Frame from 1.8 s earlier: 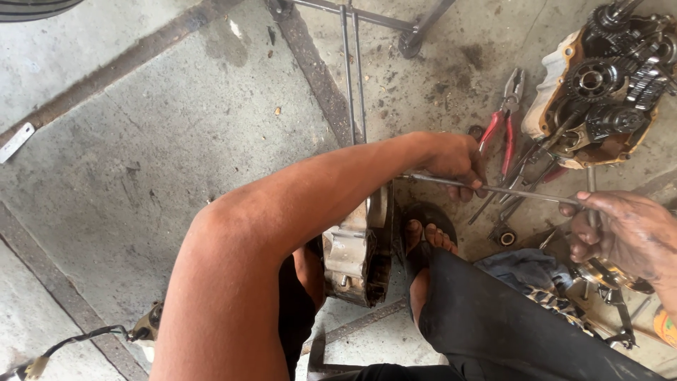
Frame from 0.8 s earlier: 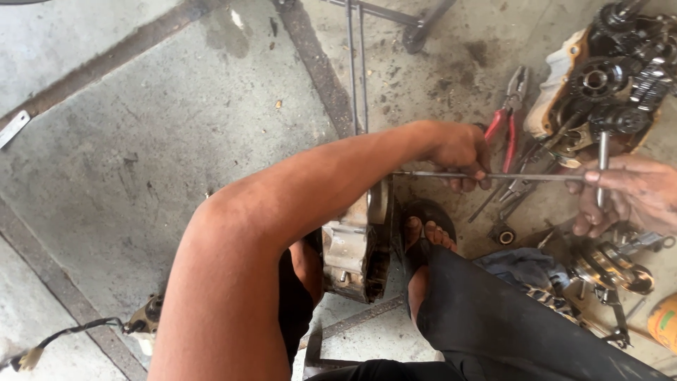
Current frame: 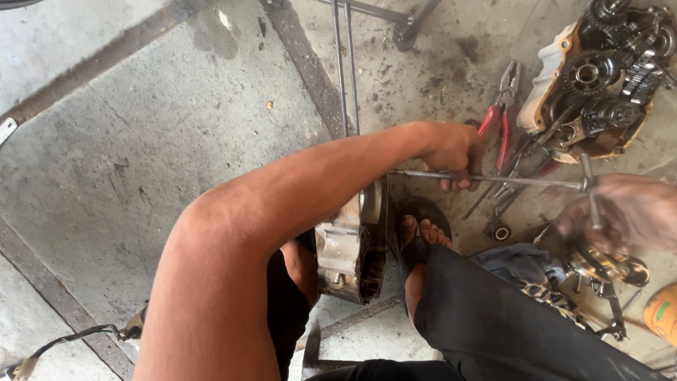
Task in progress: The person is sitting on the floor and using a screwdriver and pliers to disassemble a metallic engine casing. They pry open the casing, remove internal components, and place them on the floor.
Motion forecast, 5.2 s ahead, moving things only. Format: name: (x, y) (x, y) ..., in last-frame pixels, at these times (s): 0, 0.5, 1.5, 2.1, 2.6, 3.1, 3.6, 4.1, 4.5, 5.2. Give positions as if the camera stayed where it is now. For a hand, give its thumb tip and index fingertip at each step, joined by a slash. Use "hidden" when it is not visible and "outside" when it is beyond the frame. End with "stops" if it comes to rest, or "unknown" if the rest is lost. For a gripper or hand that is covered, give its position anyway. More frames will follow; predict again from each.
steel T-handle wrench: (501, 180) (502, 183) (505, 183) (506, 175) (499, 205) (507, 193) (504, 191) (507, 200) (496, 197) (497, 192)
left hand: (466, 185)/(470, 188) (459, 186)/(462, 188) (459, 191)/(462, 196) (455, 187)/(458, 191) (435, 202)/(436, 201) (470, 191)/(474, 194) (461, 186)/(466, 194) (456, 192)/(463, 199) (455, 190)/(459, 197) (454, 188)/(460, 194)
right hand: (586, 197)/(560, 191) (579, 209)/(563, 186) (606, 186)/(610, 142) (585, 178)/(584, 144) (573, 237)/(555, 226) (598, 201)/(564, 221) (590, 196)/(566, 219) (575, 215)/(566, 219) (603, 202)/(590, 178) (596, 214)/(580, 218)

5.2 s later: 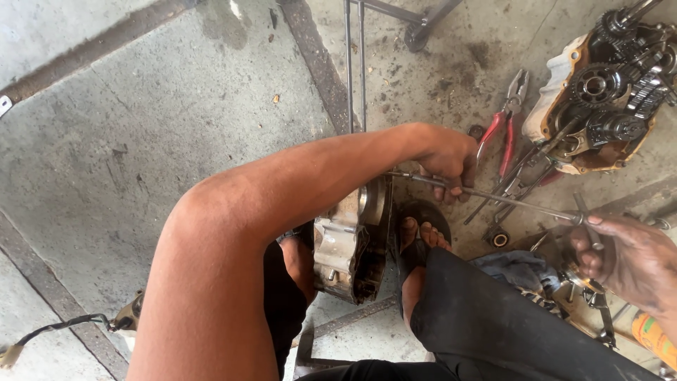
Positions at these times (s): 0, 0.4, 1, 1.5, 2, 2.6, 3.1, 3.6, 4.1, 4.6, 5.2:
steel T-handle wrench: (497, 198) (499, 198) (523, 203) (487, 225) (488, 222) (538, 205) (558, 192) (601, 169) (570, 166) (552, 163) (542, 171)
left hand: (456, 192)/(462, 198) (457, 192)/(462, 198) (461, 188)/(473, 195) (414, 185)/(416, 181) (411, 176)/(408, 171) (421, 170)/(428, 156) (456, 170)/(454, 165) (477, 162)/(508, 163) (472, 173)/(486, 172) (458, 168)/(473, 166) (455, 167)/(469, 166)
right hand: (592, 223)/(575, 227) (596, 223)/(576, 227) (571, 233)/(559, 233) (538, 262)/(523, 256) (549, 267)/(533, 260) (603, 229)/(574, 241) (635, 215)/(599, 223) outside outside/(640, 165) (676, 161)/(620, 163) (659, 169)/(620, 163)

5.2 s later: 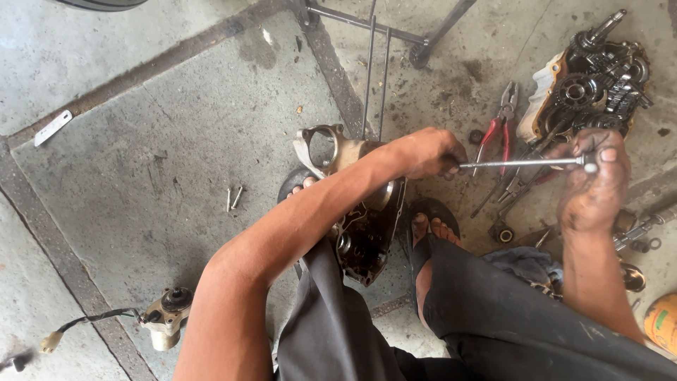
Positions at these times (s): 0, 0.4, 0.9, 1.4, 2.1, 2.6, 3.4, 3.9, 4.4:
steel T-handle wrench: (527, 163) (522, 172) (527, 169) (498, 175) (522, 98) (507, 95) (498, 90) (491, 96) (491, 107)
left hand: (454, 169)/(466, 168) (447, 169)/(461, 168) (441, 165)/(460, 169) (424, 167)/(436, 166) (445, 129)/(464, 125) (439, 127)/(454, 121) (431, 127)/(446, 121) (427, 125)/(436, 124) (409, 128)/(421, 128)
right hand: (613, 145)/(586, 149) (584, 162)/(577, 167) (570, 189)/(548, 185) (542, 180)/(535, 175) (575, 76)/(561, 86) (543, 69)/(528, 78) (537, 68)/(515, 74) (532, 85)/(498, 79) (526, 116)/(496, 88)

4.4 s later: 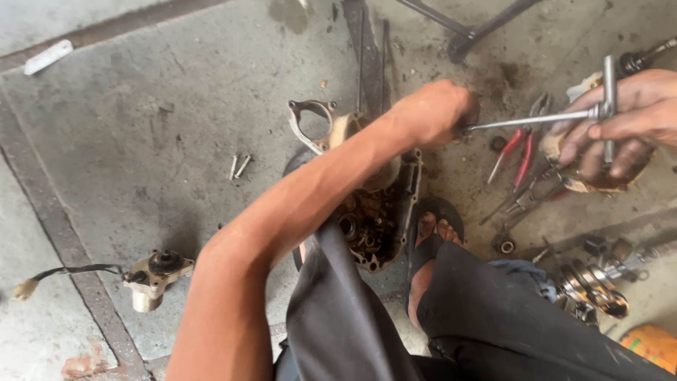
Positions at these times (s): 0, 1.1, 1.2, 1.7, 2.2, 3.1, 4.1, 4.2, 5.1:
steel T-handle wrench: (542, 120) (545, 130) (561, 145) (536, 191) (537, 195) (526, 184) stops
engine casing half with long studs: (372, 194) (372, 194) (372, 194) (372, 194) (372, 194) (372, 194) (451, 224) (456, 223) (452, 218)
left hand: (446, 125)/(458, 127) (439, 127)/(464, 108) (410, 129)/(427, 123) (404, 137)/(416, 137) (438, 114)/(432, 108) (340, 87)/(316, 56) (435, 168)/(436, 160) (422, 177)/(418, 169) (427, 186)/(437, 165)
right hand: (580, 137)/(556, 101) (630, 113)/(613, 112) (649, 125)/(625, 122) (607, 187)/(594, 181) (612, 188)/(601, 181) (470, 193)/(468, 182) (451, 219)/(483, 187) (460, 219)/(493, 188) (460, 219)/(484, 203)

